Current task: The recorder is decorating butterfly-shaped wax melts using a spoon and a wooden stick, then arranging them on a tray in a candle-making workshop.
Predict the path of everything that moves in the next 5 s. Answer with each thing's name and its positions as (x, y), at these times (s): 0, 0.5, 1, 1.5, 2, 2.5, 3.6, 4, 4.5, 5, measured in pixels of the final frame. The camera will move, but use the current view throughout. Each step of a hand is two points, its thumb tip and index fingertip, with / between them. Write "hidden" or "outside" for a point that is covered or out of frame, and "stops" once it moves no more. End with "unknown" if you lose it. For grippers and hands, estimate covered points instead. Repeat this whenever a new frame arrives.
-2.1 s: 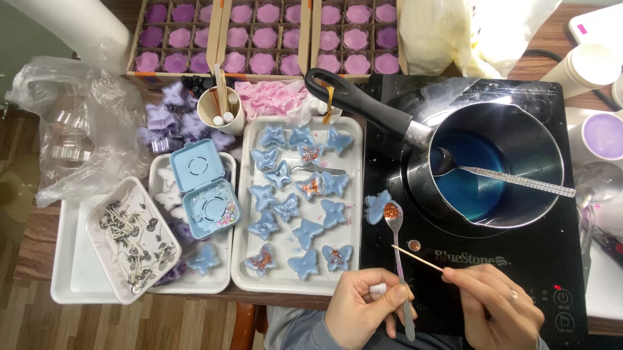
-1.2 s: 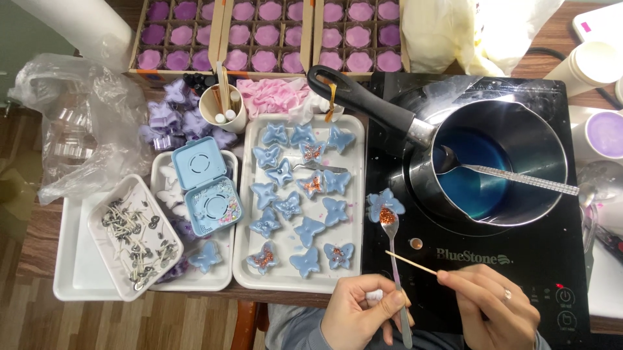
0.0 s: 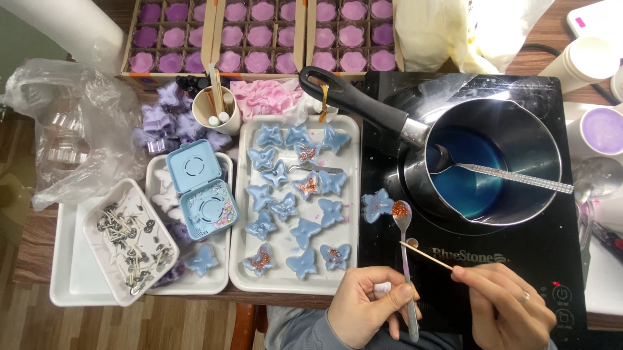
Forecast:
small long-handled metal spoon with glitter: (405, 262) (406, 262) (407, 265) (407, 265) (406, 263) (397, 257) (392, 251) (386, 255) (386, 257) (389, 265)
flat wooden stick: (437, 261) (434, 258) (437, 261) (438, 261) (433, 260) (423, 257) (418, 256) (410, 256) (414, 259) (416, 266)
left hand: (409, 287)/(413, 298) (411, 284)/(415, 297) (410, 288)/(415, 299) (410, 288)/(414, 299) (409, 288)/(413, 300) (398, 278)/(405, 290) (393, 272)/(399, 280) (387, 274)/(393, 284) (388, 278)/(394, 288) (393, 289)/(399, 300)
right hand: (475, 271)/(466, 267) (471, 269)/(461, 262) (476, 271)/(465, 265) (476, 271)/(466, 267) (472, 272)/(463, 267) (458, 268)/(448, 262) (452, 266)/(442, 259) (443, 266)/(434, 258) (451, 269)/(441, 265) (453, 273)/(444, 268)

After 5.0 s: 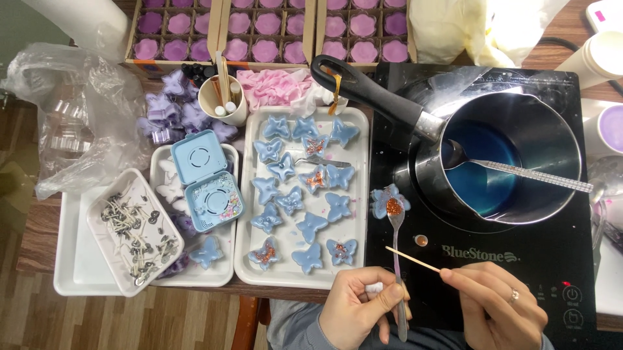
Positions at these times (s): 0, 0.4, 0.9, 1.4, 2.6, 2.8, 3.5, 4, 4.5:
small long-handled metal spoon with glitter: (396, 262) (401, 259) (406, 257) (407, 251) (396, 263) (396, 265) (390, 266) (403, 258) (409, 260)
flat wooden stick: (424, 264) (433, 263) (435, 259) (433, 255) (425, 268) (424, 270) (420, 273) (430, 264) (437, 266)
left hand: (400, 287)/(406, 298) (404, 281)/(409, 293) (409, 280)/(414, 292) (409, 273)/(415, 283) (398, 285)/(403, 298) (398, 289)/(403, 300) (392, 289)/(397, 298) (402, 279)/(407, 291) (408, 282)/(413, 294)
right hand: (462, 272)/(453, 266) (472, 271)/(461, 265) (476, 268)/(464, 262) (468, 265)/(459, 258) (462, 275)/(452, 269) (462, 277)/(453, 270) (456, 281)/(447, 274) (469, 275)/(456, 266) (477, 275)/(465, 268)

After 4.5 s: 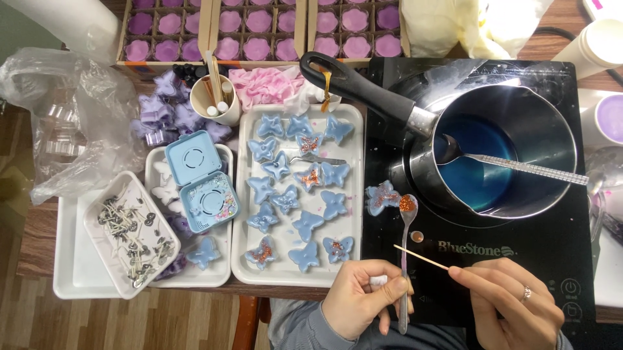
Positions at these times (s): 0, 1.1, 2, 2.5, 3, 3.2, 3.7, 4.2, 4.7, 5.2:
small long-handled metal spoon with glitter: (404, 258) (407, 254) (412, 243) (417, 243) (431, 240) (430, 240) (415, 242) (365, 235) (349, 243) (345, 244)
flat wooden stick: (432, 262) (454, 257) (451, 259) (457, 262) (471, 264) (472, 265) (457, 264) (404, 249) (387, 257) (384, 258)
blue butterfly wax melt with glitter: (382, 197) (382, 197) (382, 197) (382, 197) (382, 197) (382, 197) (373, 204) (316, 242) (278, 267) (273, 269)
left hand: (403, 279)/(409, 291) (415, 287)/(417, 293) (425, 274)/(423, 279) (431, 275)/(430, 286) (399, 254)/(393, 241) (386, 230)/(355, 178) (376, 223)/(352, 178) (327, 259)/(287, 219) (287, 283)/(267, 257) (282, 285)/(261, 257)
right hand: (472, 271)/(460, 264) (445, 291)/(454, 269) (438, 295)/(452, 274) (445, 297)/(463, 283) (457, 295)/(477, 287) (456, 297)/(478, 289) (443, 295)/(463, 287) (397, 283)/(413, 272) (384, 289)/(396, 278) (381, 290)/(394, 278)

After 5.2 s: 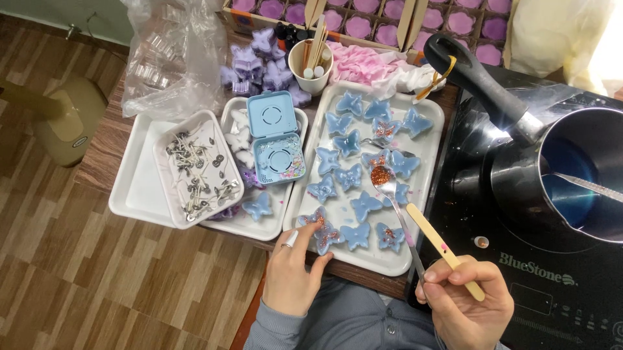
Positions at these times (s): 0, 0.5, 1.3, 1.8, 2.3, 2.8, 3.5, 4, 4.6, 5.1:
small long-handled metal spoon with glitter: (405, 229) (406, 229) (411, 231) (412, 233) (407, 234) (409, 235) (455, 234) (498, 242) (497, 243) (493, 246)
flat wooden stick: (445, 251) (445, 251) (452, 255) (452, 256) (446, 257) (449, 257) (498, 265) (546, 281) (544, 283) (538, 282)
blue butterfly wax melt with glitter: (327, 236) (325, 232) (344, 212) stops
blue butterfly wax melt: (355, 236) (355, 236) (355, 236) (355, 236) (355, 236) (359, 240) (410, 231) (457, 223) (459, 215) (459, 205)
left hand: (328, 255)/(316, 223) (329, 249)/(312, 219) (354, 228)/(333, 203) (350, 223)/(335, 200) (351, 254)/(344, 221) (357, 255)/(355, 218) (402, 245)/(411, 206) (447, 237)/(462, 193) (449, 233)/(454, 211) (448, 219)/(452, 198)
right hand: (433, 281)/(453, 271) (434, 281)/(452, 273) (440, 284)/(460, 277) (440, 284)/(458, 276) (436, 284)/(454, 277) (437, 286)/(454, 278) (479, 292)/(504, 288) (521, 305)/(553, 302) (522, 306)/(551, 304) (515, 306)/(545, 304)

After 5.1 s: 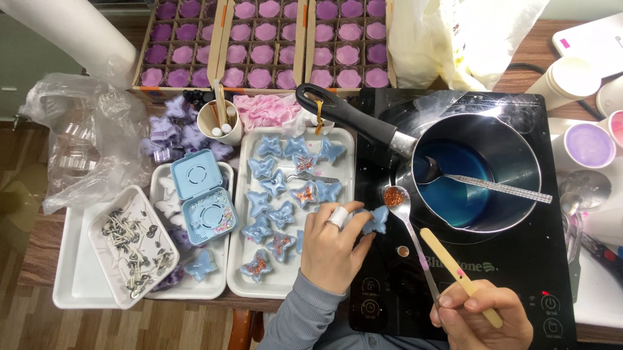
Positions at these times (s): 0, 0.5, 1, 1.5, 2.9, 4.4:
small long-handled metal spoon with glitter: (419, 250) (410, 256) (406, 263) (407, 265) (402, 262) (399, 272)
flat wooden stick: (460, 276) (448, 280) (444, 282) (455, 257) (424, 257) (423, 261)
left hand: (371, 236)/(367, 216) (403, 281)/(414, 278) (417, 288)/(425, 295) (416, 287)/(422, 298) (408, 282)/(414, 294) (404, 296)/(410, 308)
right hand: (447, 303)/(468, 296) (438, 307)/(453, 298) (435, 312)/(447, 300) (478, 279)/(468, 270) (452, 272)/(444, 261) (453, 272)/(444, 262)

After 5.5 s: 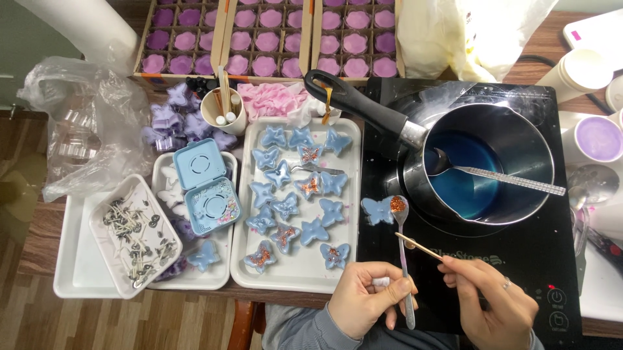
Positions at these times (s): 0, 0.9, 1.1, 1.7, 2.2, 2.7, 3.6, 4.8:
small long-handled metal spoon with glitter: (403, 259) (405, 256) (405, 257) (399, 261) (394, 263) (396, 268) (396, 271) (390, 263)
flat wooden stick: (430, 253) (431, 252) (432, 253) (424, 257) (415, 260) (421, 265) (422, 267) (415, 263)
left hand: (409, 280)/(413, 291) (410, 277)/(414, 287) (410, 279)/(414, 289) (403, 283)/(408, 295) (398, 287)/(402, 300) (401, 292)/(406, 303) (398, 296)/(404, 306) (394, 286)/(400, 299)
right hand: (460, 264)/(452, 256) (461, 263)/(454, 253) (462, 265)/(454, 254) (454, 269)/(447, 260) (446, 271)/(438, 263) (455, 274)/(445, 268) (455, 277)/(445, 271) (449, 273)/(439, 266)

